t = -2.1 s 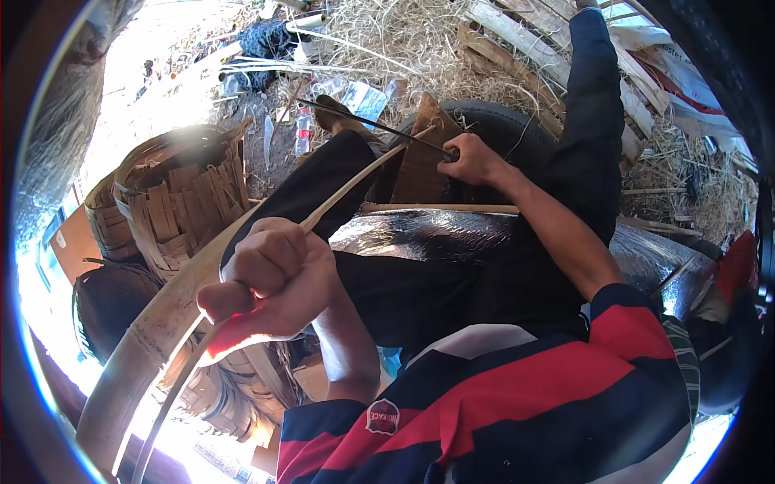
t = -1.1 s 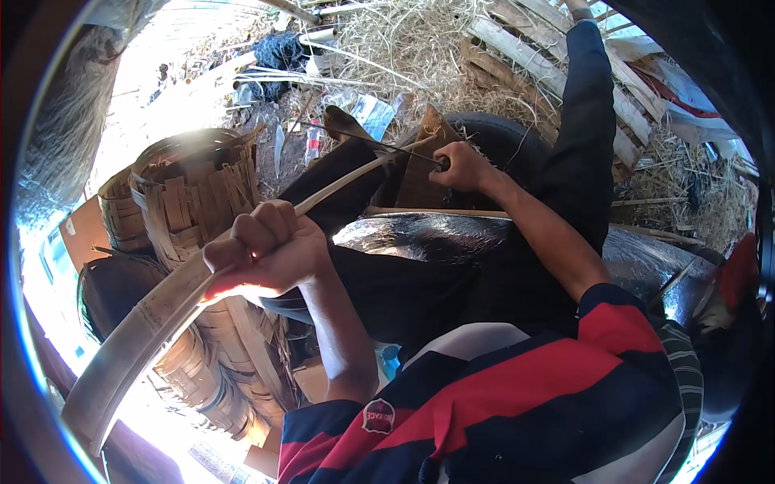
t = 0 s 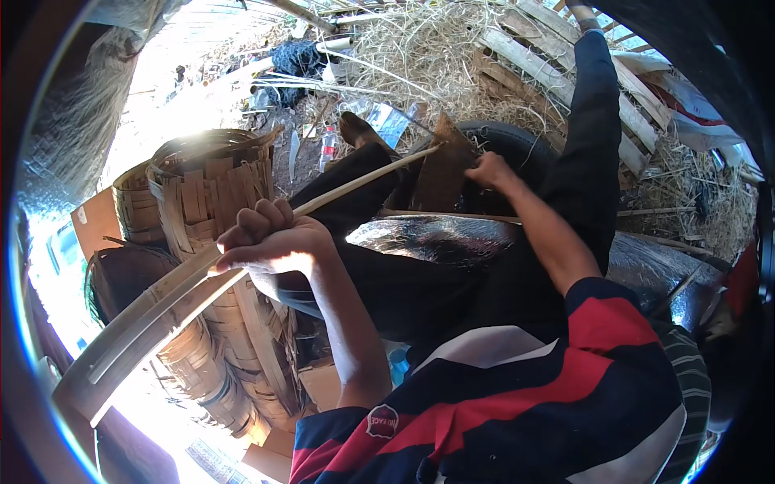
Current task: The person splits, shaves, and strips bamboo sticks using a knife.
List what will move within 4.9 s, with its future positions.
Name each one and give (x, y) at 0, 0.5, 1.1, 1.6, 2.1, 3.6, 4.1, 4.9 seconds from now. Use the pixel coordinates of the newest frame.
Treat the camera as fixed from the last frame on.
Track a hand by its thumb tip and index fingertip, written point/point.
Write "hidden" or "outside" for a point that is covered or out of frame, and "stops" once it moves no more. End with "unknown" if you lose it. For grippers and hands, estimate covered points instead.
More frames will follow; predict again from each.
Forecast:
thin bamboo strip: (309, 206) (311, 202) (309, 197) (305, 201) (304, 200) (222, 293) (249, 301) (251, 302)
long knife with dark handle: (443, 140) (435, 153) (368, 159) (384, 157) (383, 155) (417, 129) (422, 134) (418, 139)
left hand: (214, 269)/(252, 239) (213, 268)/(252, 236) (211, 261)/(250, 229) (210, 260)/(247, 231) (210, 261)/(247, 230) (253, 304)/(279, 271) (265, 310)/(286, 274) (264, 312)/(285, 276)
right hand: (468, 172)/(478, 171) (459, 176)/(466, 165) (415, 192)/(421, 183) (427, 195)/(434, 189) (428, 192)/(436, 189) (456, 178)/(463, 172) (456, 180)/(465, 172) (449, 182)/(458, 176)

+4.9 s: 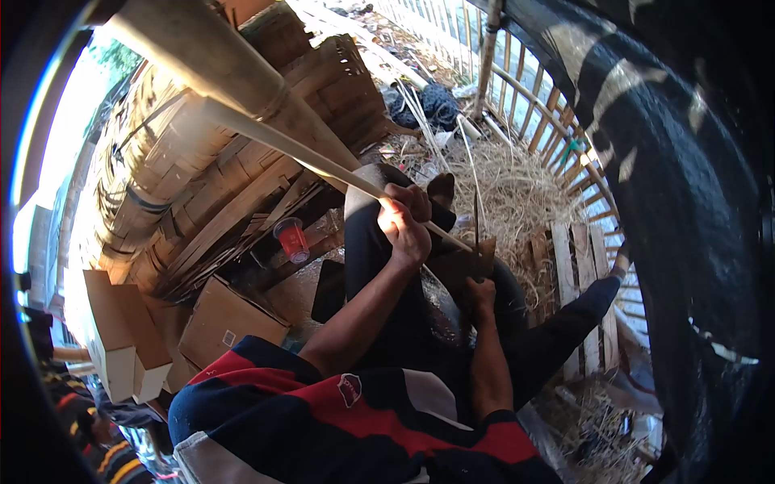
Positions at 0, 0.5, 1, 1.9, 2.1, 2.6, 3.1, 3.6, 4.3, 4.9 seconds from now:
thin bamboo strip: (373, 191) (442, 218) (450, 213) (457, 217) (458, 217) (460, 216) (466, 217) (489, 223) (497, 215) (502, 211)
long knife with dark handle: (476, 236) (454, 241) (449, 244) (447, 231) (444, 229) (456, 232) (483, 248) (479, 238) (486, 254) (480, 233)
left hand: (389, 208)/(409, 209) (387, 198)/(404, 207) (397, 192)/(407, 202) (403, 186)/(412, 198) (405, 186)/(413, 201) (407, 181)/(416, 197) (417, 180)/(422, 194) (434, 195)/(445, 203) (446, 178)/(458, 194) (454, 164)/(466, 184)
right hand: (465, 277)/(470, 280) (450, 269)/(452, 270) (448, 266)/(452, 268) (459, 273)/(465, 274) (454, 273)/(459, 273) (458, 270)/(462, 267) (473, 282)/(477, 288) (473, 282)/(473, 287) (478, 287)/(478, 295) (470, 276)/(470, 280)

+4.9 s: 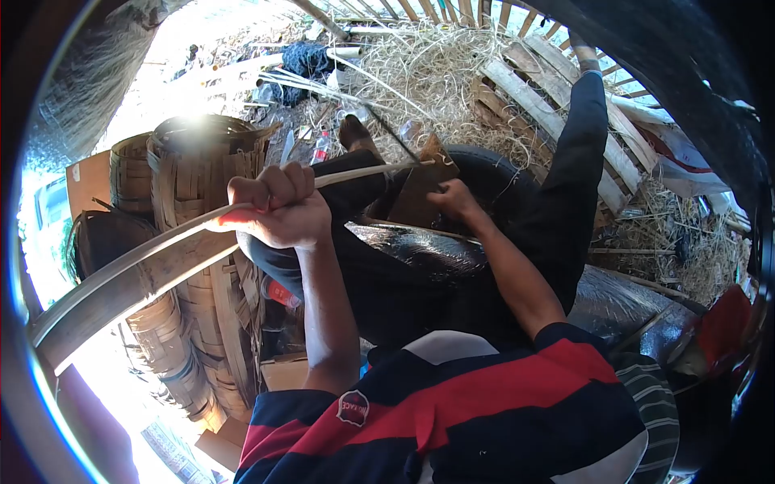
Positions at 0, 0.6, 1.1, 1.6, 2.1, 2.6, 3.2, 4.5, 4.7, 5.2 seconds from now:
thin bamboo strip: (326, 180) (316, 171) (296, 185) (289, 197) (296, 189) (301, 187) (309, 181) (311, 174) (305, 177) (306, 179)
long knife with dark handle: (406, 149) (396, 158) (365, 159) (379, 159) (427, 155) (431, 156) (432, 154) (402, 148) (423, 158) (399, 144)
left hand: (215, 227)/(263, 203) (206, 207)/(254, 189) (201, 218)/(239, 201) (203, 230)/(239, 211) (208, 218)/(245, 204) (210, 217)/(248, 203) (217, 214)/(256, 197) (216, 203)/(260, 189) (211, 211)/(254, 194) (208, 218)/(251, 196)
right hand: (430, 197)/(437, 198) (418, 202)/(426, 195) (412, 197)/(419, 189) (418, 195)/(426, 189) (443, 190)/(457, 189) (444, 190)/(454, 187) (448, 190)/(458, 194) (429, 188)/(439, 184) (439, 189)/(449, 189) (424, 187)/(434, 182)

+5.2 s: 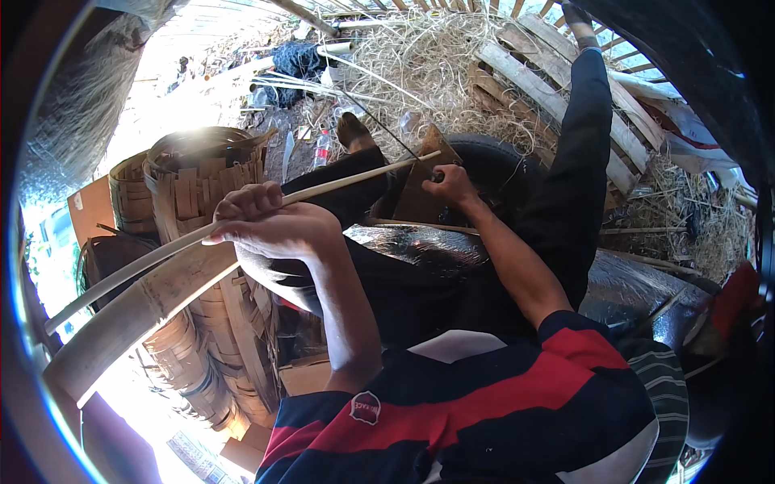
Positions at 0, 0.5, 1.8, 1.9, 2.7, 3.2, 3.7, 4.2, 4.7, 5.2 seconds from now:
thin bamboo strip: (298, 196) (312, 189) (307, 206) (308, 204) (306, 197) (302, 196) (313, 188) (315, 183) (312, 190) (309, 197)
long knife with dark handle: (397, 140) (419, 135) (424, 141) (425, 140) (388, 140) (387, 135) (397, 136) (430, 139) (424, 137) (432, 142)
left hand: (204, 248)/(245, 219) (210, 222)/(252, 214) (213, 239)/(250, 228) (210, 233)/(246, 224) (211, 224)/(245, 218) (209, 224)/(240, 220) (213, 214)/(248, 210) (214, 205)/(250, 207) (213, 217)/(247, 212) (211, 222)/(246, 218)
right hand: (427, 182)/(437, 176) (440, 177)/(450, 175) (442, 178)/(451, 177) (445, 179)/(456, 175) (420, 180)/(427, 175) (417, 181)/(423, 179) (425, 179)/(435, 178) (446, 177)/(455, 182) (448, 185)/(456, 189) (454, 183)/(464, 185)

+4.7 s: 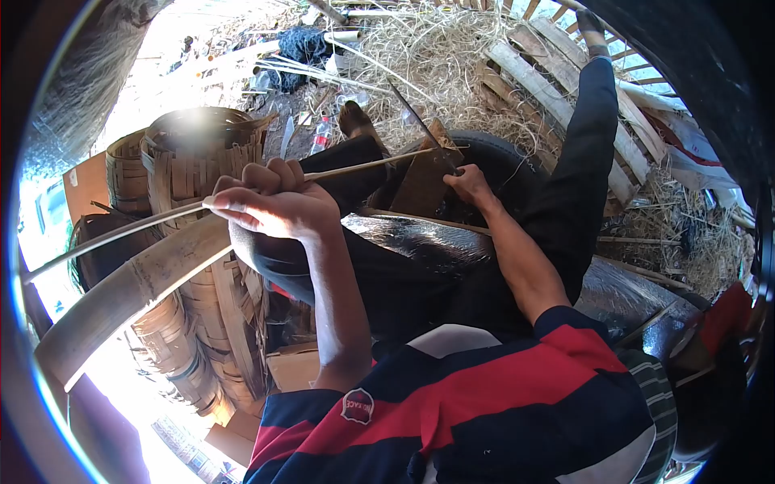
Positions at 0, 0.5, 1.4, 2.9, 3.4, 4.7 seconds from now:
thin bamboo strip: (316, 175) (312, 183) (316, 179) (325, 158) (289, 112) (434, 207)
long knife with dark handle: (427, 131) (435, 136) (439, 127) (437, 133) (451, 148) (468, 121)
left hand: (211, 198)/(246, 194) (209, 202)/(244, 201) (207, 213)/(252, 198) (205, 199)/(265, 177) (312, 129)/(351, 126) (442, 218)/(431, 191)
right hand: (449, 180)/(456, 185) (455, 179)/(464, 181) (451, 171)/(457, 181) (457, 171)/(468, 172) (465, 181)/(482, 175) (473, 181)/(480, 191)

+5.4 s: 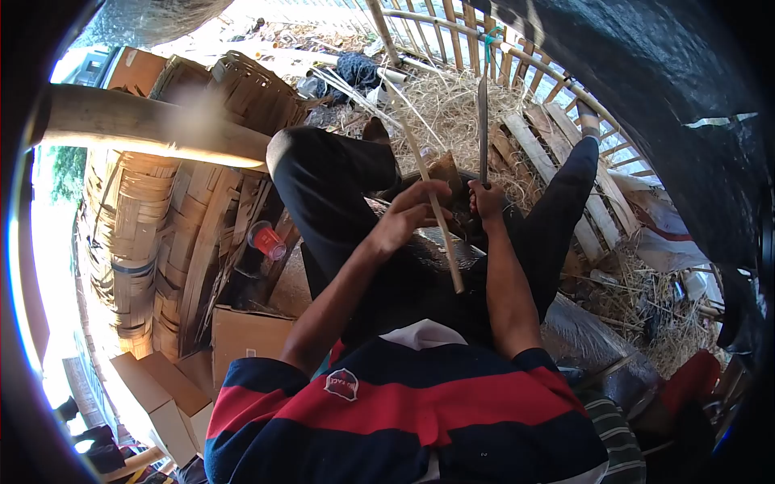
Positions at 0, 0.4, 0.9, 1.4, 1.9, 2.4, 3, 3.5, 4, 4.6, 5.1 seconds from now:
thin bamboo strip: (430, 194) (383, 103) (397, 90) (427, 78) (412, 39) (406, 61) (385, 80) (392, 82) (411, 80) (405, 87) (418, 85)
long knife with dark handle: (483, 136) (492, 141) (512, 139) (512, 116) (449, 47) (413, 60) (413, 111) (412, 108) (409, 107) (420, 113) (432, 130)
left hand: (435, 206)/(445, 188) (405, 106)/(406, 121) (345, 4)/(371, 34) (418, 16)/(429, 13) outside outside outside outside outside outside outside
right hand: (471, 180)/(474, 191) (477, 179)/(479, 190) (489, 177)/(489, 188) (486, 166)/(486, 180) (424, 160)/(443, 164) (407, 174)/(430, 177) (432, 216)/(446, 218) (424, 207)/(442, 209) (432, 191)/(448, 196) (436, 203)/(448, 201) (445, 204)/(458, 198)

